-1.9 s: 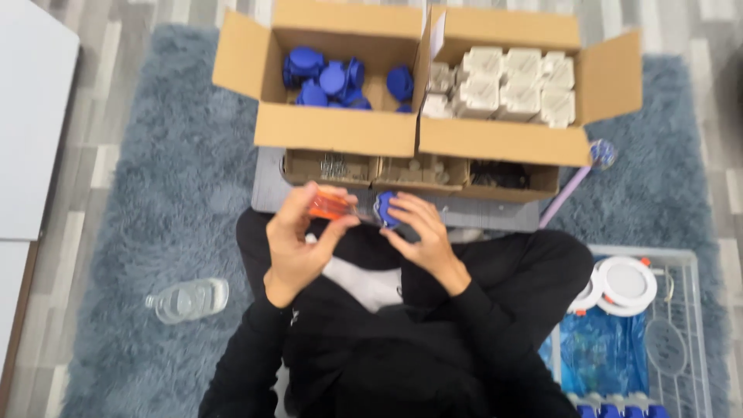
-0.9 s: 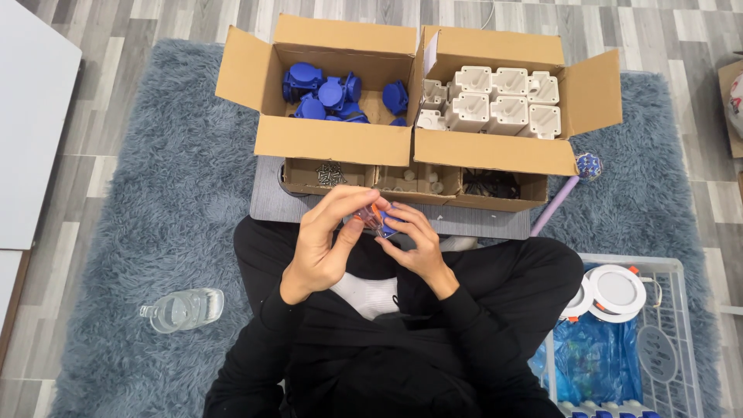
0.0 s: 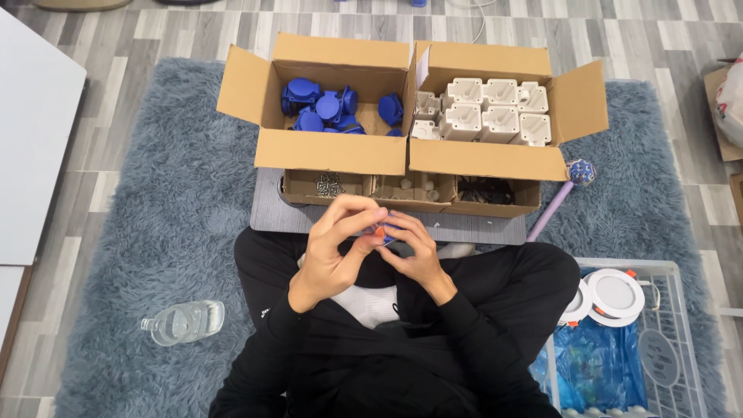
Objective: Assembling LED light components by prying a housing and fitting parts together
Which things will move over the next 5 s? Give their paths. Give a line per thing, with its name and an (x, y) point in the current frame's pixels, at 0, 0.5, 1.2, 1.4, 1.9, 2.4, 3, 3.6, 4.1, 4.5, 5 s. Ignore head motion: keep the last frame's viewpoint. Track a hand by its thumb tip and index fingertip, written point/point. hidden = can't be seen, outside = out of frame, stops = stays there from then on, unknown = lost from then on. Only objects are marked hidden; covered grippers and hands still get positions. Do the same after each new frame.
left hand: (382, 236)/(389, 210) (388, 238)/(391, 207) (380, 232)/(395, 211) (393, 244)/(394, 214) (393, 245)/(395, 213) (392, 241)/(397, 212) (397, 243)/(398, 215) (399, 247)/(399, 214) (401, 246)/(403, 215) (384, 236)/(401, 217) (380, 236)/(398, 215)

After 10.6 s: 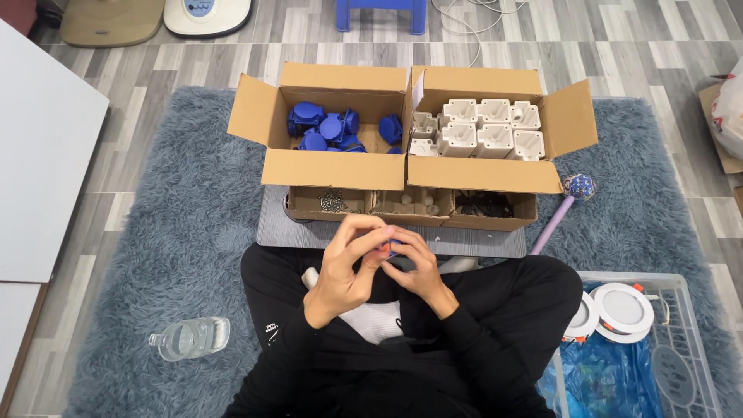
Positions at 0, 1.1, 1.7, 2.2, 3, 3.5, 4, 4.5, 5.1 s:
orange-handled screwdriver: (383, 248) (382, 252) (375, 261) (364, 341) (368, 361) stops
white socket box with blue lid: (392, 247) (388, 243) (386, 238) (385, 243) (396, 258) (378, 297) (380, 291) (385, 296) (384, 286)
left hand: (386, 250)/(397, 228) (390, 256)/(391, 226) (378, 269)/(373, 240) (368, 355)/(380, 315) (369, 320)/(373, 300) (353, 281)/(381, 273) (384, 321)/(375, 272) (363, 292)/(375, 271) (381, 314)/(374, 278)
right hand: (379, 259)/(386, 246) (379, 259)/(386, 249) (379, 262)/(389, 247) (382, 262)/(388, 244) (395, 275)/(411, 237) (376, 317)/(384, 276) (388, 299)/(390, 267) (383, 316)/(388, 280) (396, 306)/(397, 270)

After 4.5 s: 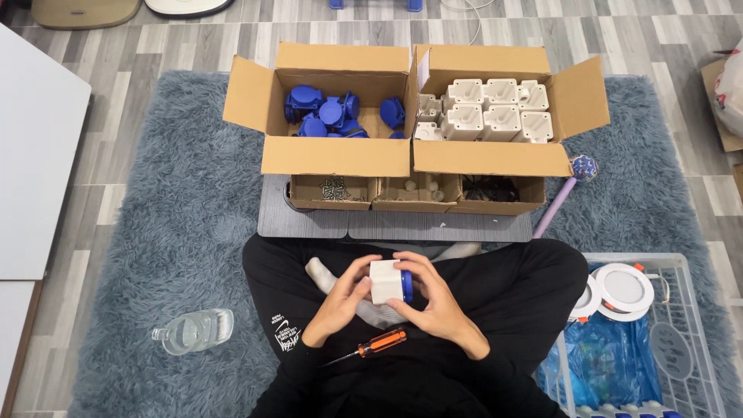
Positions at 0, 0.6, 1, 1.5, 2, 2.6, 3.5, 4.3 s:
white socket box with blue lid: (390, 282) (390, 271) (395, 276) (397, 284) (403, 282) (401, 282) (628, 320) (591, 382)
left hand: (368, 278)/(378, 257) (388, 301)/(379, 264) (387, 301)/(381, 258) (394, 302)/(388, 269) (402, 317)/(390, 262) (394, 307)/(389, 267) (432, 323)/(446, 293) (433, 308)/(443, 288)
right hand: (389, 302)/(393, 266) (401, 291)/(402, 255) (394, 300)/(403, 252) (393, 312)/(404, 254) (397, 301)/(402, 257) (401, 314)/(406, 261) (591, 334)/(622, 308) (571, 384)/(575, 367)

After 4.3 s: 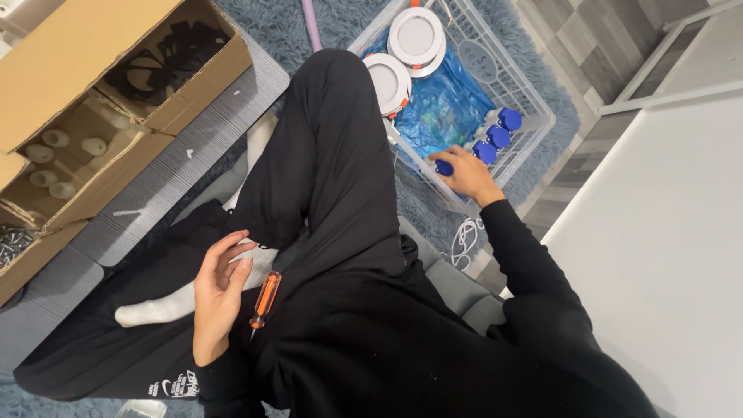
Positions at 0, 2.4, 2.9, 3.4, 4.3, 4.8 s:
white socket box with blue lid: (442, 166) (449, 186) stops
blue socket cover: hidden hidden outside outside (98, 257) (112, 246)
right hand: (438, 175)/(432, 158) (295, 148)/(300, 136) (297, 149)/(297, 135) (295, 147)/(294, 133) (235, 135)/(224, 121) (131, 110)/(169, 102)

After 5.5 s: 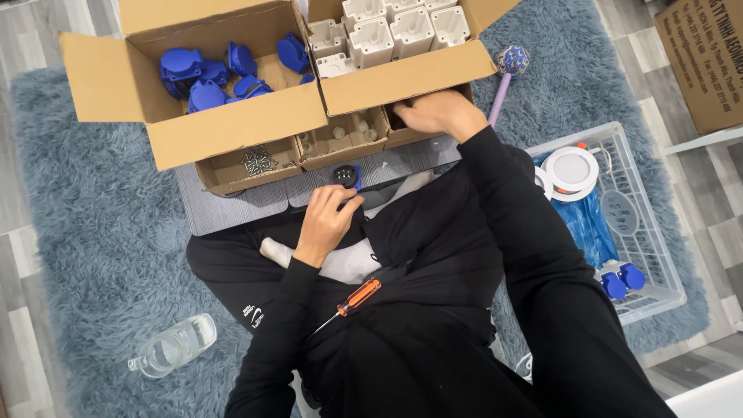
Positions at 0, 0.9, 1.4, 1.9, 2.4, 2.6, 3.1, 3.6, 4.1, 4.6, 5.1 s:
black rubber gasket: hidden (419, 119) (395, 180) (348, 209) (341, 212) (342, 214) (339, 192) (339, 183) stops
left hand: (354, 193)/(360, 199) (335, 203)/(334, 206) (349, 200)/(343, 179) (344, 225)/(325, 200) (334, 223)/(339, 217) (332, 220)/(336, 215) (329, 200)/(330, 199) (327, 189)/(331, 189) stops
right hand: (397, 110)/(418, 115) (431, 127)/(430, 117) (412, 180)/(409, 161) (363, 211)/(362, 192) (350, 219)/(345, 211) (356, 216)/(352, 212) (353, 201)/(350, 197) (352, 187)/(349, 184) stops

